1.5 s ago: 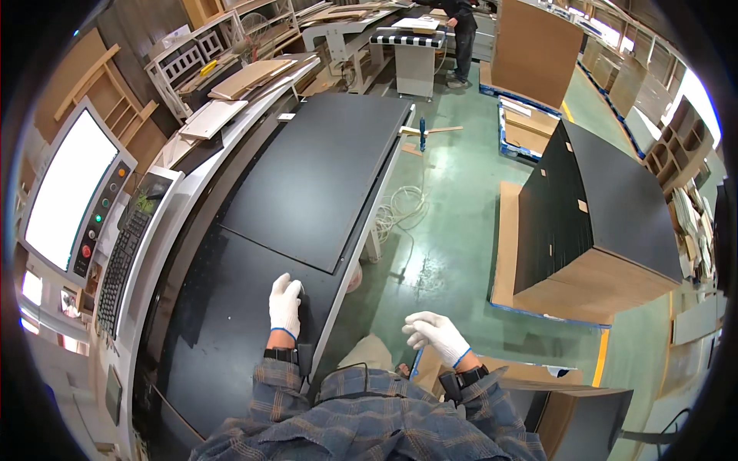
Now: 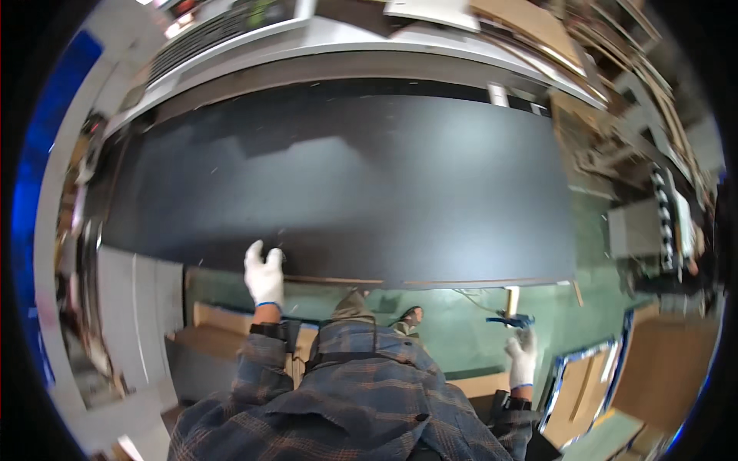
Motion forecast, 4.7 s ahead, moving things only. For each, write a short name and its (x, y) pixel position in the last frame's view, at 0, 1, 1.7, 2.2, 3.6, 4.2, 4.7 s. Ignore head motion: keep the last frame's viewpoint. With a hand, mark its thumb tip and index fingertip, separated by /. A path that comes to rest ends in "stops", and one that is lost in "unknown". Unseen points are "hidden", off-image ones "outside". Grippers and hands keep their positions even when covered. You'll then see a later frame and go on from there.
large black wooden panel: (444, 184) (459, 197) (431, 173) (419, 177) (425, 190) (421, 177) (414, 193)
blue air blow gun with hose: (517, 320) (572, 303) (570, 271) (537, 337) (278, 137) (305, 90) (280, 135)
left hand: (273, 251)/(257, 243) (278, 275)/(288, 275) (286, 257)/(292, 250) (305, 273)/(311, 264) (311, 269)/(317, 274) stops
right hand: (513, 342)/(522, 328) (554, 306)/(560, 293) (562, 275)/(566, 264) (543, 349)/(545, 329) (314, 128)/(323, 128) (333, 80)/(337, 82) (314, 132)/(319, 133)

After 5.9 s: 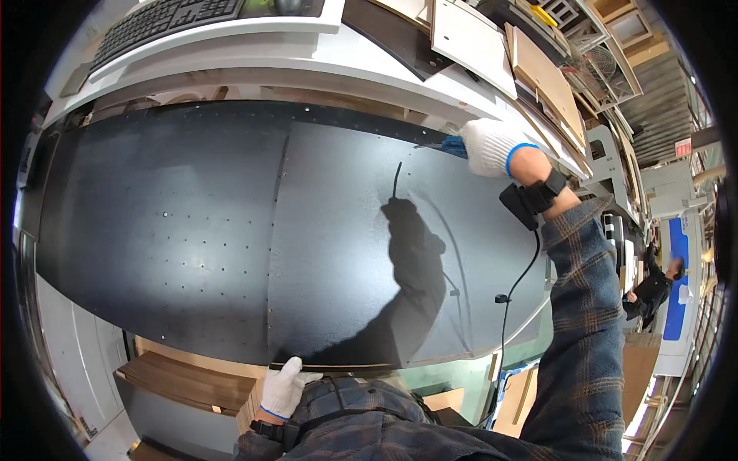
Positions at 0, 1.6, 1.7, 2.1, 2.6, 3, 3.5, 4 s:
large black wooden panel: (415, 248) (419, 252) (418, 252) (429, 254) (420, 246) (414, 247) (410, 267) (402, 262)
blue air blow gun with hose: (454, 145) (460, 385) (461, 378) (454, 350) (514, 310) (462, 299) (393, 334) (437, 317)
left hand: (296, 361)/(302, 356) (298, 362)/(304, 362) (299, 363)/(304, 362) (286, 362)/(296, 353) (293, 370)/(292, 358) (287, 373)/(293, 365) (287, 372)/(288, 364) (289, 364)/(291, 355)
right hand: (473, 149)/(473, 148) (476, 390)/(474, 379) (471, 388)/(469, 375) (447, 372)/(441, 362) (497, 316)/(488, 310) (428, 316)/(415, 317) (383, 338)/(370, 346) (436, 320)/(416, 321)

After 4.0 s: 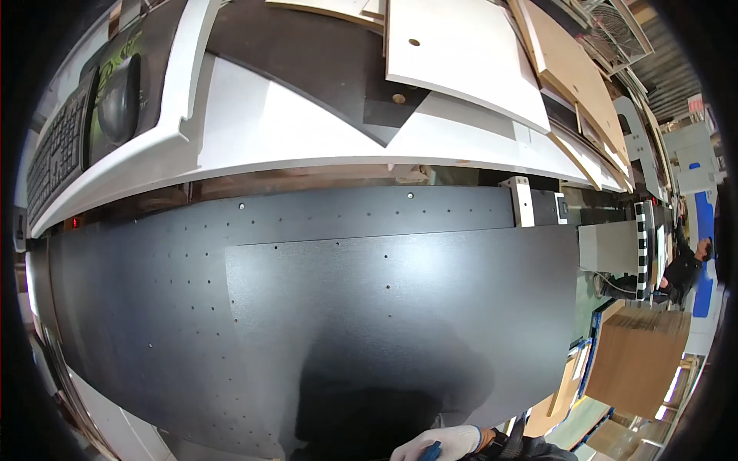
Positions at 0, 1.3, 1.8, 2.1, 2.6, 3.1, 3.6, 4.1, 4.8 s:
large black wooden panel: (409, 340) (432, 353) (438, 341) (446, 337) (446, 337) (454, 336) (450, 328) (450, 331) (428, 352)
blue air blow gun with hose: (430, 452) (336, 265) (599, 271) (603, 276) (595, 265) (595, 299) (585, 374) (577, 397) (503, 355)
right hand: (426, 459)/(409, 454) (368, 294)/(376, 280) (602, 291)/(609, 286) (607, 296)/(612, 289) (602, 281)/(606, 275) (600, 318)/(606, 312) (587, 391)/(592, 386) (578, 411)/(582, 407) (525, 377)/(534, 368)

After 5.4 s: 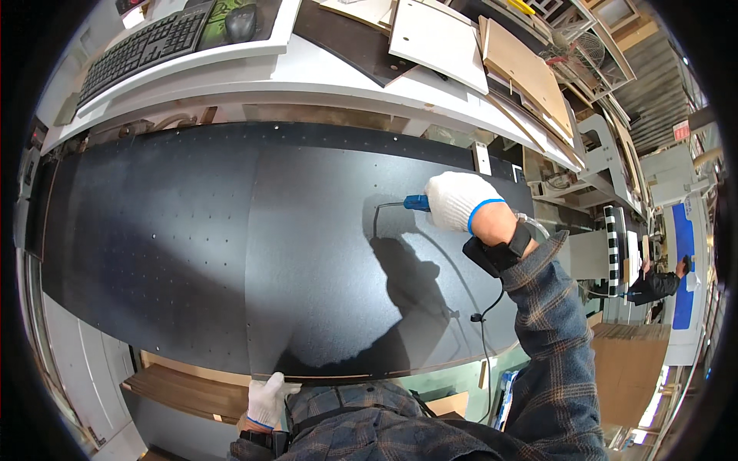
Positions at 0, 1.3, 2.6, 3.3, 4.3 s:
large black wooden panel: (392, 265) (388, 260) (409, 266) (416, 273) (426, 304)
blue air blow gun with hose: (417, 203) (412, 180) (501, 379) (489, 368) (489, 368)
left hand: (276, 372)/(287, 383) (277, 372)/(285, 374) (262, 364)/(271, 362) (272, 358)/(282, 359) (359, 398)/(360, 393)
right hand: (438, 208)/(442, 204) (431, 186)/(436, 183) (488, 384)/(487, 375) (556, 344)/(560, 334) (547, 312)/(540, 308)

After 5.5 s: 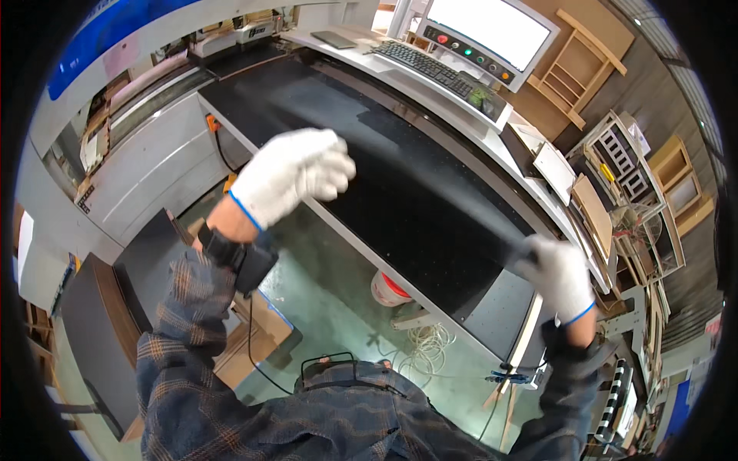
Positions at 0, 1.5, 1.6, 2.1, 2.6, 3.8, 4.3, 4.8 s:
large black wooden panel: (421, 207) (458, 155) (459, 156) (455, 165) (459, 178) (457, 201) (430, 286) (379, 265)
left hand: (322, 135)/(339, 149) (333, 170)/(325, 165) (337, 146)/(321, 140) (349, 102)/(346, 113) (348, 103)/(345, 111) (458, 225)/(449, 202) (424, 334)/(419, 324) (340, 314)/(339, 308)
right hand: (525, 267)/(535, 259) (573, 172)/(584, 148) (575, 178)/(586, 155) (565, 153)/(573, 143) (568, 160)/(574, 152) (580, 240)/(581, 216) (475, 374)/(480, 368) (482, 339)/(485, 340)

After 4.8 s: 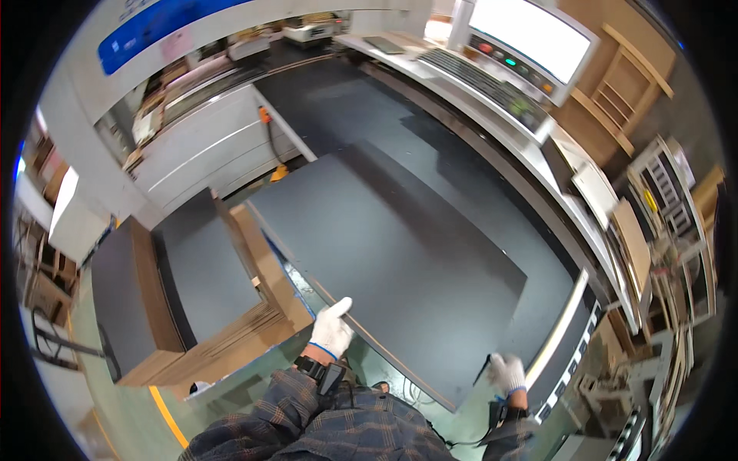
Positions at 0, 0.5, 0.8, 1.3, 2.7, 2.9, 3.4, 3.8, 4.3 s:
large black wooden panel: (398, 265) (403, 256) (435, 265) (517, 289) (531, 299) (520, 294) stops
left hand: (347, 303)/(348, 298) (360, 288)/(352, 294) (361, 286)/(351, 290) (463, 316)/(455, 321) (463, 327)/(456, 336) (437, 336)/(430, 345) (302, 315)/(300, 318) (274, 351)/(273, 350) (273, 326)/(272, 327)
right hand: (492, 360)/(496, 361) (492, 340)/(484, 342) (514, 348)/(511, 343) (569, 398)/(567, 390) (573, 403)/(575, 403) (588, 402)/(592, 403) (359, 335)/(362, 329) (371, 248)/(374, 235) (406, 254)/(414, 239)

